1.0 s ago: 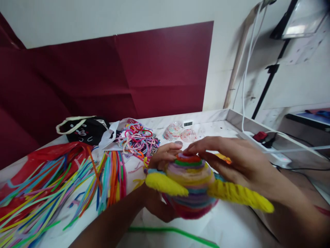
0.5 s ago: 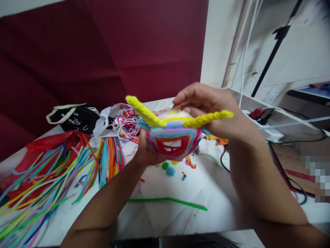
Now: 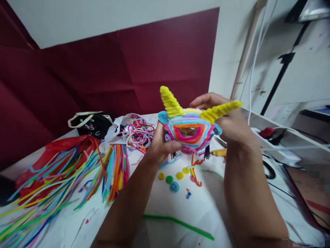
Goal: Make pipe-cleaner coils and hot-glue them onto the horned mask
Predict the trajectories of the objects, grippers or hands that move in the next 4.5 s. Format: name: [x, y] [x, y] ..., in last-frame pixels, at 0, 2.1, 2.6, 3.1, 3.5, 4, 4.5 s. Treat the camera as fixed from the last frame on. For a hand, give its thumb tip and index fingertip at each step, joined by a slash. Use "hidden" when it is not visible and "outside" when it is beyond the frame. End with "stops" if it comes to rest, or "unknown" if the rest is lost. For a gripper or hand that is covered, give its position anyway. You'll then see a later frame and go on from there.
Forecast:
colorful pipe-cleaner mask with yellow horns: [189, 130] [177, 144] [170, 133] [164, 125] [160, 118] [158, 113] [156, 114]
left hand: [183, 143]/[176, 111] [156, 127]/[161, 118] unknown
right hand: [194, 115]/[193, 106] [203, 106]/[196, 99] [202, 104]/[197, 96] [201, 99]/[205, 98] [203, 100]/[204, 98] [225, 90]/[227, 85] [217, 93]/[224, 98]

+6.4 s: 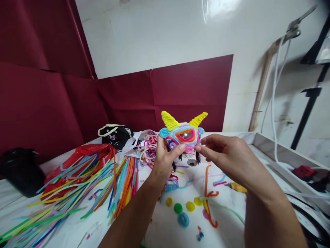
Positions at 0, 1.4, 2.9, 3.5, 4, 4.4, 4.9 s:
colorful pipe-cleaner mask with yellow horns: [183, 137] [185, 137] [185, 137] [184, 137] [181, 138] [179, 136] [173, 136]
left hand: [185, 144]/[175, 131] [185, 142]/[178, 136] [180, 139]/[177, 141] [190, 146]/[178, 139] [186, 144]/[175, 138] [182, 142]/[173, 136] [182, 143]/[168, 138]
right hand: [195, 146]/[200, 152] [195, 148]/[200, 152] [194, 143]/[199, 146] [194, 143]/[199, 149] [194, 145]/[194, 148] [208, 137]/[206, 137] [197, 144]/[200, 147]

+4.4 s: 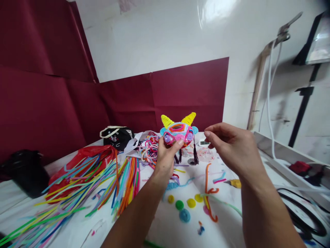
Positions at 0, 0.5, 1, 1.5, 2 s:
left hand: [182, 140]/[173, 135] [182, 141]/[168, 137] [179, 139]/[170, 136] [178, 138]/[172, 134] [180, 131]/[176, 130]
right hand: [206, 133]/[204, 134] [196, 141]/[199, 144] [199, 140]/[201, 138] [209, 135]/[211, 130] [212, 134]/[211, 131]

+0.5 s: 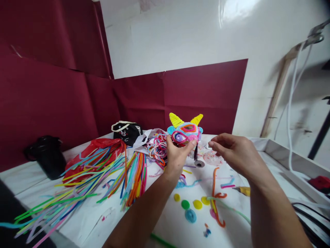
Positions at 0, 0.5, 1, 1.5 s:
colorful pipe-cleaner mask with yellow horns: [186, 134] [186, 133] [189, 133] [193, 129]
left hand: [195, 140]/[180, 135] [192, 138]/[181, 134] [190, 138]/[184, 133] [193, 130]/[188, 129]
right hand: [209, 142]/[211, 145] [212, 142]/[214, 140] [223, 137]/[225, 133] [228, 137]/[227, 133]

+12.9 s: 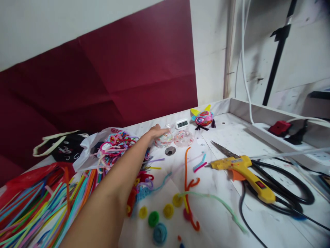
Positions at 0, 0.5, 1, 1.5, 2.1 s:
clear plastic mask shell with colored specks: [164, 138] [162, 137] [165, 133] [179, 178] [189, 179]
left hand: [170, 130]/[161, 127] [165, 130]/[157, 126] [157, 117]/[170, 124] [181, 194]/[171, 144] [164, 169]/[166, 147]

